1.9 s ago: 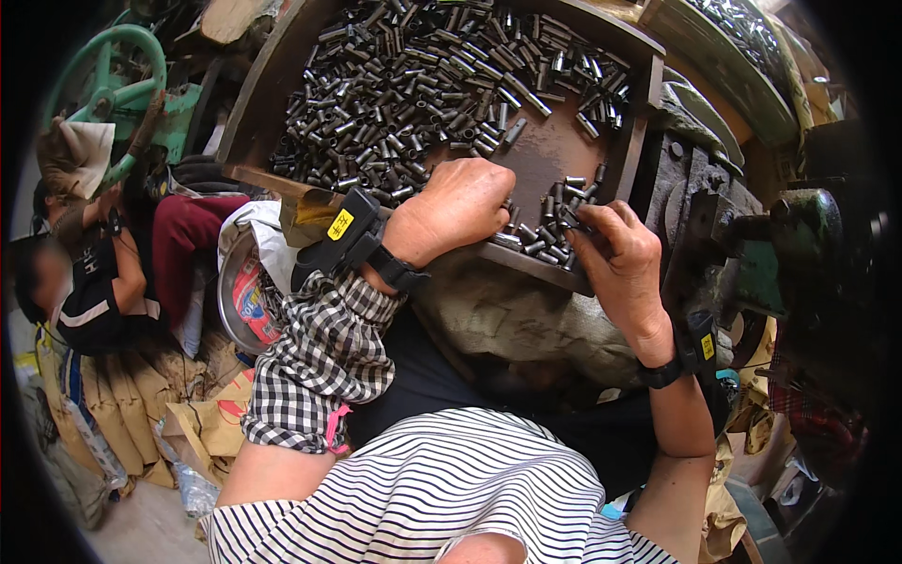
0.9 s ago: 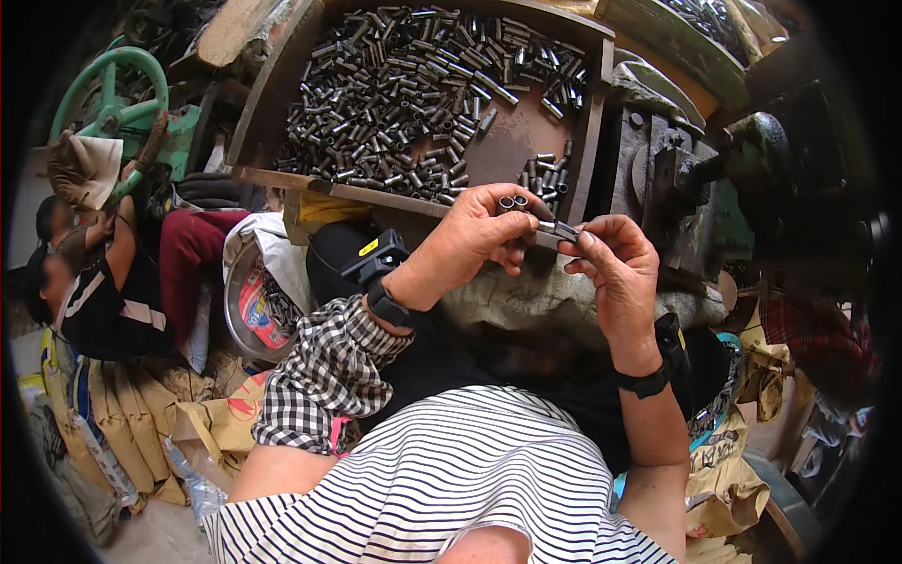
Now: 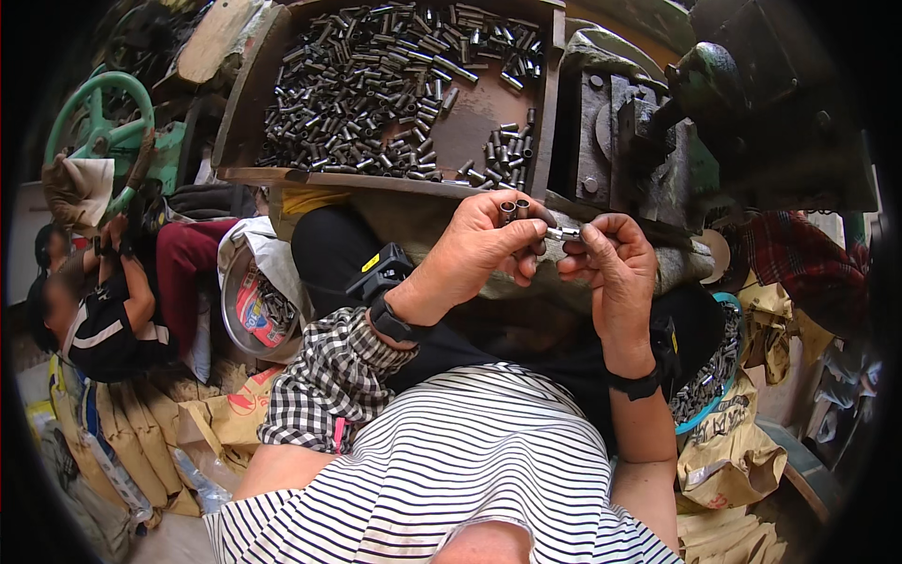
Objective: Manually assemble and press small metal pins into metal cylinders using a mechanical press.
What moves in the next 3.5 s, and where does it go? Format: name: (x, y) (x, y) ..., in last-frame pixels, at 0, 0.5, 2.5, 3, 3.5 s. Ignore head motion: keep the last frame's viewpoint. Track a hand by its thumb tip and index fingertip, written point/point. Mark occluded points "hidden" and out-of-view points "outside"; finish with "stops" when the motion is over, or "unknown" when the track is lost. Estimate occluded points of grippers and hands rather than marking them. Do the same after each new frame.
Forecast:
press handwheel wrapped in red plaid cloth: (806, 275) (806, 275) (863, 301) (853, 318) (868, 319)
handful of metal cylinders: (514, 210) (544, 224) (612, 113) (604, 117) (621, 117)
small metal pin: (567, 234) (578, 249) hidden hidden hidden
left hand: (541, 221)/(549, 221) (569, 236)/(568, 236) (627, 126)/(625, 124) (614, 128)/(609, 123) (626, 119)/(631, 119)
right hand: (591, 228)/(592, 226) (596, 247)/(600, 249) unknown

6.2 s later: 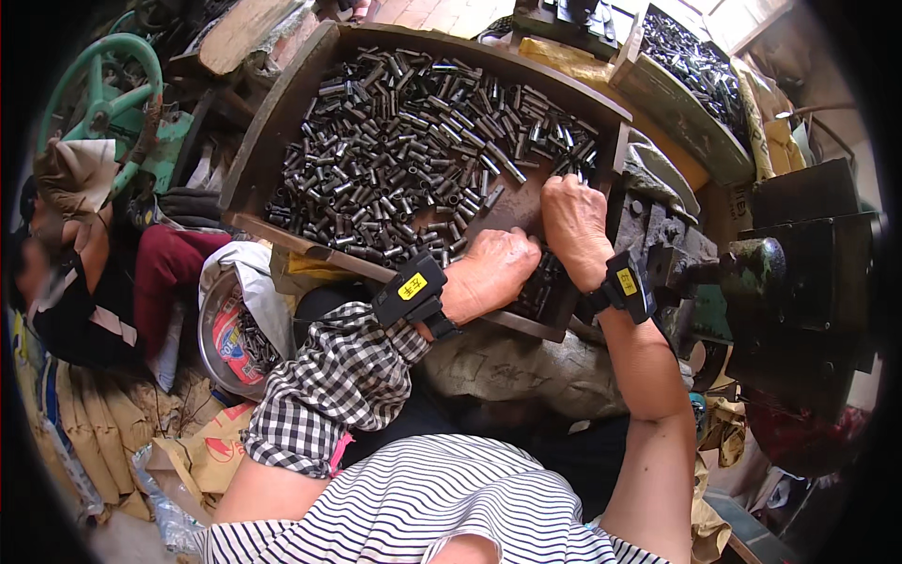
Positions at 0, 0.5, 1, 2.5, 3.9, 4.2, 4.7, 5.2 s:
handful of metal cylinders: hidden (539, 242) (555, 266) (476, 225) (533, 240) (540, 238) (541, 244) (540, 253)
small metal pin: hidden (579, 255) (576, 274) hidden hidden hidden hidden hidden
small metal pin: hidden hidden hidden (530, 166) (566, 266) (573, 261) (566, 262) (562, 270)
left hand: (514, 265)/(517, 254) (546, 251)/(546, 242) (557, 258)/(565, 256) (486, 237)/(484, 228) (546, 254)/(538, 253) (549, 251)/(549, 250) (549, 257)/(551, 255) (551, 264)/(550, 266)
right hand: (560, 200)/(562, 194) (583, 265)/(583, 262) (592, 275)/(582, 278) (527, 191)/(539, 184) (583, 268)/(583, 263) (589, 263)/(587, 261) (587, 263)/(584, 263) (582, 271)/(582, 269)

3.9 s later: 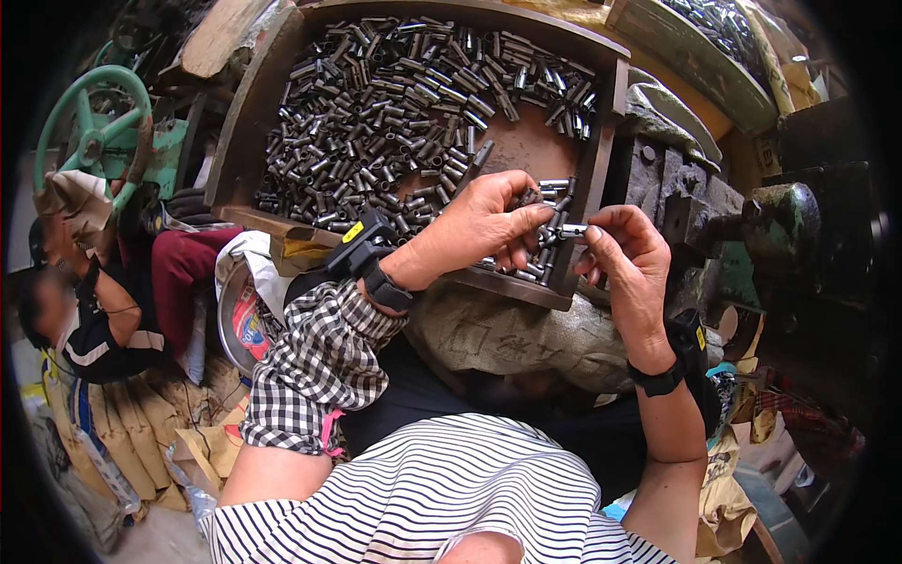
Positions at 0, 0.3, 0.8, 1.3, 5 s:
handful of metal cylinders: (533, 202) (540, 199) (541, 206) (541, 217) (671, 219)
left hand: (549, 217)/(541, 218) (550, 212)/(554, 212) (551, 220)/(556, 218) (554, 228)/(556, 232) (674, 220)/(666, 212)

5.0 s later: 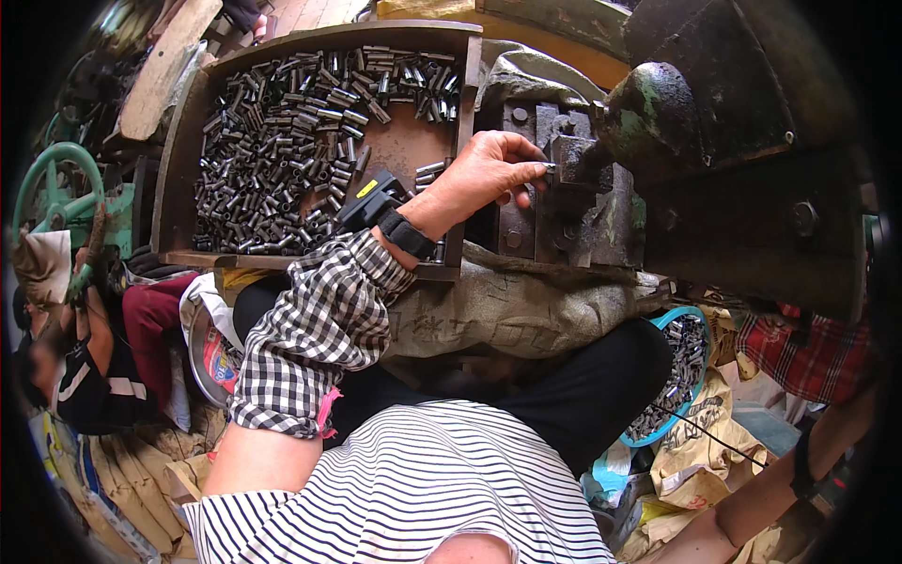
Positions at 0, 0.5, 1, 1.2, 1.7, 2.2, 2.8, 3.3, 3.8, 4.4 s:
press handwheel wrapped in red plaid cloth: hidden (795, 337) (793, 302) (792, 303) (769, 322) stops
handful of metal cylinders: (544, 168) (536, 167) (392, 186) hidden hidden hidden hidden hidden hidden hidden
handful of metal cylinders: hidden hidden hidden hidden hidden hidden hidden (408, 200) (412, 210) (410, 257)
small metal pin: hidden hidden hidden hidden hidden hidden (425, 183) (431, 211) (433, 208) (429, 270)
left hand: (544, 167)/(540, 162) (542, 169)/(540, 160) (404, 194)/(406, 175) (243, 247)/(244, 229) (383, 243)/(379, 219) (394, 239)/(390, 226) (360, 206)/(361, 202) (405, 203)/(415, 195) (405, 196)/(420, 195) (417, 286)/(441, 254)

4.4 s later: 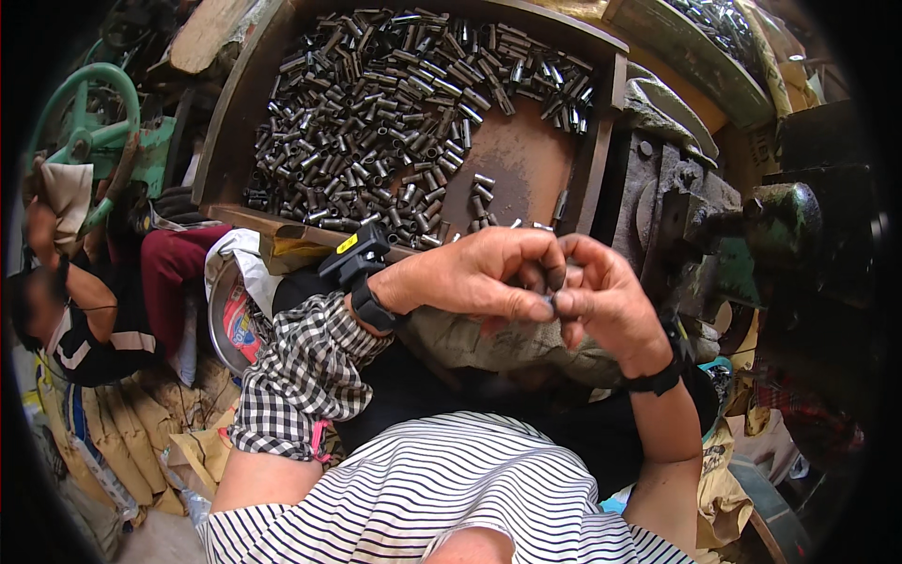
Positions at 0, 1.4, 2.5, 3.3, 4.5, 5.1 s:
handful of metal cylinders: (536, 279) hidden (534, 190) (524, 195) (537, 209) (483, 200)
left hand: (543, 316)/(566, 283) (484, 205)/(467, 196) (543, 200)/(551, 196) (552, 211)/(553, 204) (562, 238)/(558, 232) (492, 202)/(493, 192)
right hand: (561, 294)/(550, 255) (569, 246)/(581, 225) (593, 217)/(588, 213) (595, 221)/(593, 216) (587, 238)/(586, 227) (712, 446)/(733, 425)

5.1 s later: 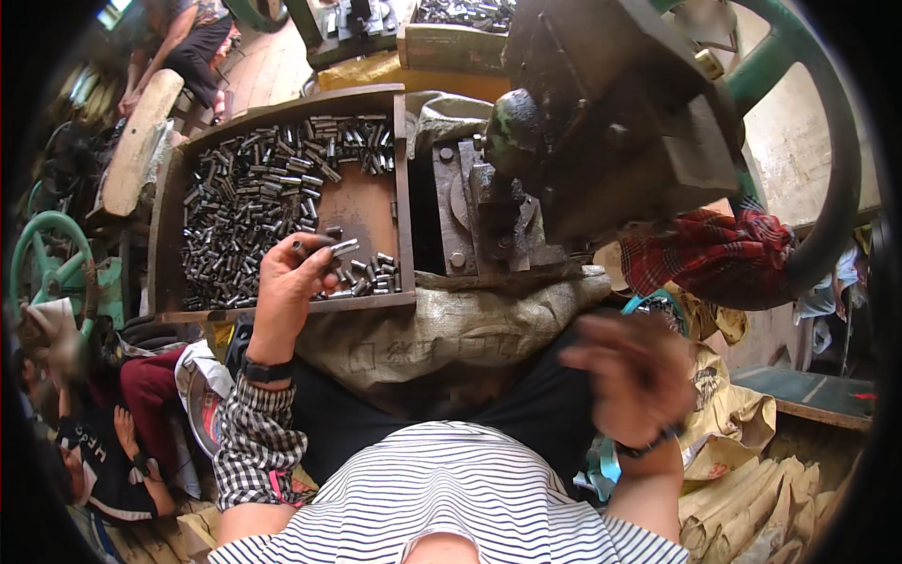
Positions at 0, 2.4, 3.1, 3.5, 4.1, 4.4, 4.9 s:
press handwheel wrapped in red plaid cloth: (733, 258) hidden (772, 280) (752, 274) (679, 256) stops
handful of metal cylinders: (321, 251) (472, 196) (475, 195) (336, 252) hidden hidden hidden
left hand: (325, 249)/(329, 243) (468, 194)/(478, 189) (477, 196)/(471, 192) (349, 258)/(349, 240) (375, 275)/(372, 272) (364, 280)/(354, 276) (344, 274)/(333, 270)

